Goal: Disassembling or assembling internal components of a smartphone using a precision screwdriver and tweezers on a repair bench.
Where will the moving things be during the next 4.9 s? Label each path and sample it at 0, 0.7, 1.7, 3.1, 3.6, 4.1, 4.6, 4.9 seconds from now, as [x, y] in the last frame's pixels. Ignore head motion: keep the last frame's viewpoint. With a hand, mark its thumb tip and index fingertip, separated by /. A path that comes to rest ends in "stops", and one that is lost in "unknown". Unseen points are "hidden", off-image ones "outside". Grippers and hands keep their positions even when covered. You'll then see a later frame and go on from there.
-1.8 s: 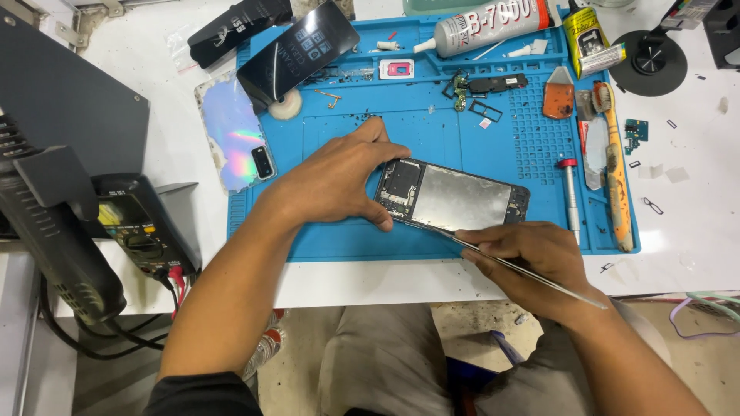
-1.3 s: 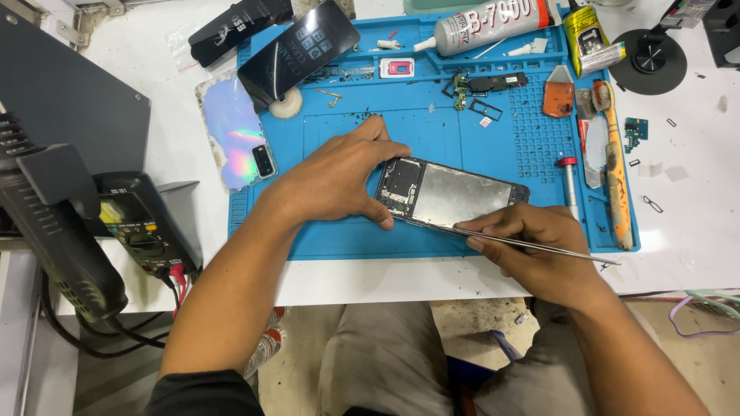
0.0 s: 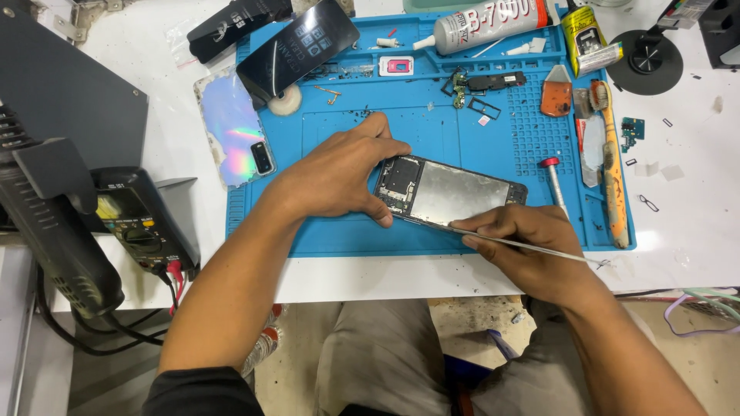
metal tweezers: [518, 245] [481, 278] [513, 249] [512, 246] [508, 240] [502, 246] [504, 246] [518, 245]
right hand: [466, 236]/[480, 241] [452, 248]/[464, 266] [460, 235]/[474, 241] [457, 234]/[471, 239] [449, 231]/[465, 236] [445, 234]/[461, 237] [446, 229]/[462, 233] [459, 227]/[474, 237]

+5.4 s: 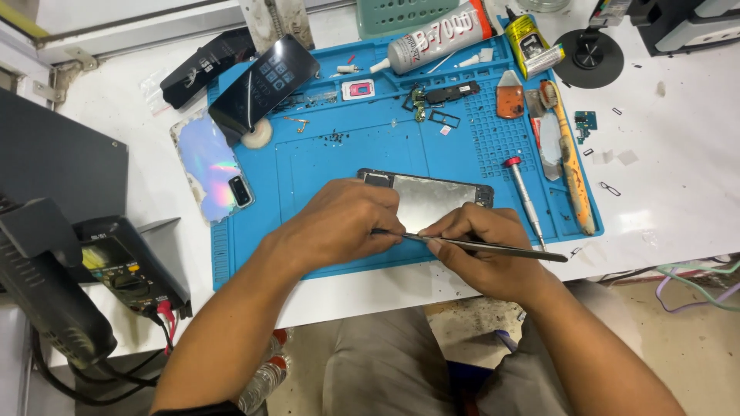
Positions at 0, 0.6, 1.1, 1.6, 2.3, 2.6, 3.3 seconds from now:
metal tweezers: [483, 246] [490, 249] [492, 249] [492, 249] [497, 248] [497, 247] [503, 251]
left hand: [396, 240]/[399, 240] [403, 233]/[387, 238] [403, 228]/[385, 233] [394, 184]/[375, 198] [281, 195]/[373, 199] [357, 140]/[364, 135] [397, 215]/[406, 159]
right hand: [428, 237]/[445, 245] [443, 239]/[456, 246] [448, 238]/[461, 244] [441, 238]/[454, 242] [441, 235]/[458, 237] [439, 235]/[456, 236] [444, 240]/[451, 244]

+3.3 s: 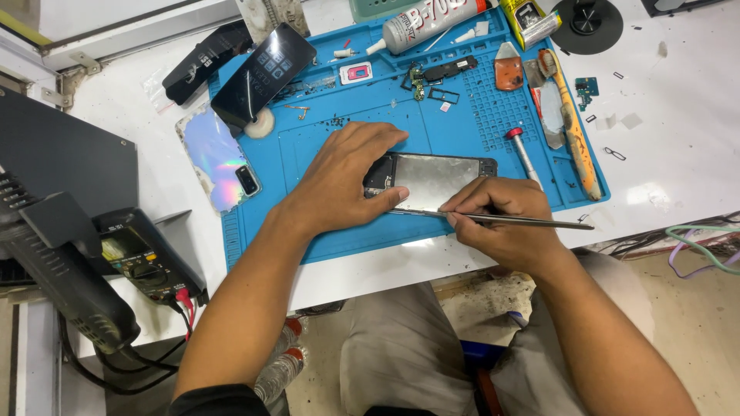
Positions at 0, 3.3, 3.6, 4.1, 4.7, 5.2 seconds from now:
metal tweezers: [509, 220] [530, 211] [506, 208] [536, 206] [573, 200] [577, 213]
left hand: [402, 192]/[407, 136] [579, 404]/[569, 371] [387, 126]/[376, 107] [403, 155]/[401, 119] [418, 212]/[425, 133] [420, 215]/[411, 135]
right hand: [450, 213]/[457, 216] [464, 195]/[476, 194] [449, 188]/[459, 194] [481, 181]/[486, 188] [565, 162]/[532, 179] [568, 174]/[530, 188]

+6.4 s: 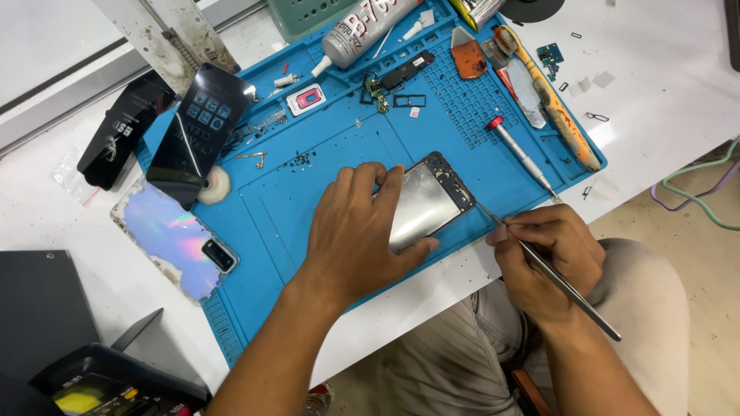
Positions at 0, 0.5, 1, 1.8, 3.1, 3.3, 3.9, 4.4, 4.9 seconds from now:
metal tweezers: [546, 269] [547, 275] [545, 273] [526, 286] [521, 283] [515, 281] [534, 278] [536, 280] [521, 281]
right hand: [508, 217]/[516, 234] [510, 222]/[517, 236] [506, 223]/[509, 237] [501, 227]/[501, 247] [498, 227]/[500, 245] [490, 224]/[494, 247] [498, 226]/[509, 239] [499, 223]/[509, 239] [488, 222]/[493, 243]

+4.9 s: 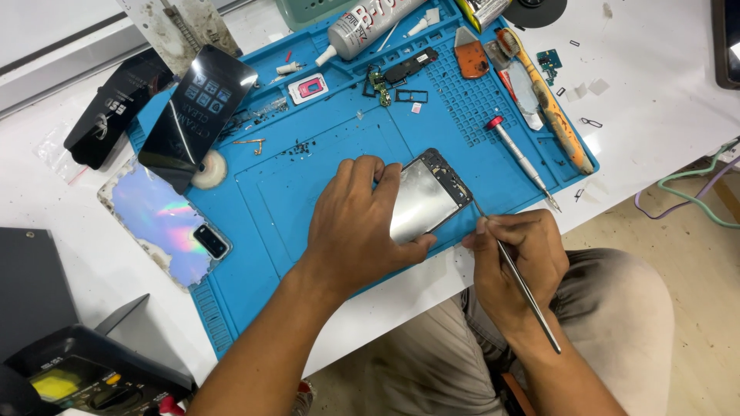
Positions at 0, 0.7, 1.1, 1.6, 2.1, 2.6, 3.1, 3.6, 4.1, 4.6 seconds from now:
metal tweezers: [517, 276] [534, 274] [530, 280] [524, 279] [513, 281] [523, 271] [537, 274] [520, 281] [528, 275] [530, 275]
right hand: [486, 217]/[490, 238] [495, 222]/[506, 234] [498, 221]/[506, 237] [499, 221]/[503, 242] [493, 222]/[493, 244] [487, 217]/[493, 232] [496, 222]/[507, 231] [491, 219]/[494, 241] [493, 220]/[502, 233] [494, 221]/[503, 233]

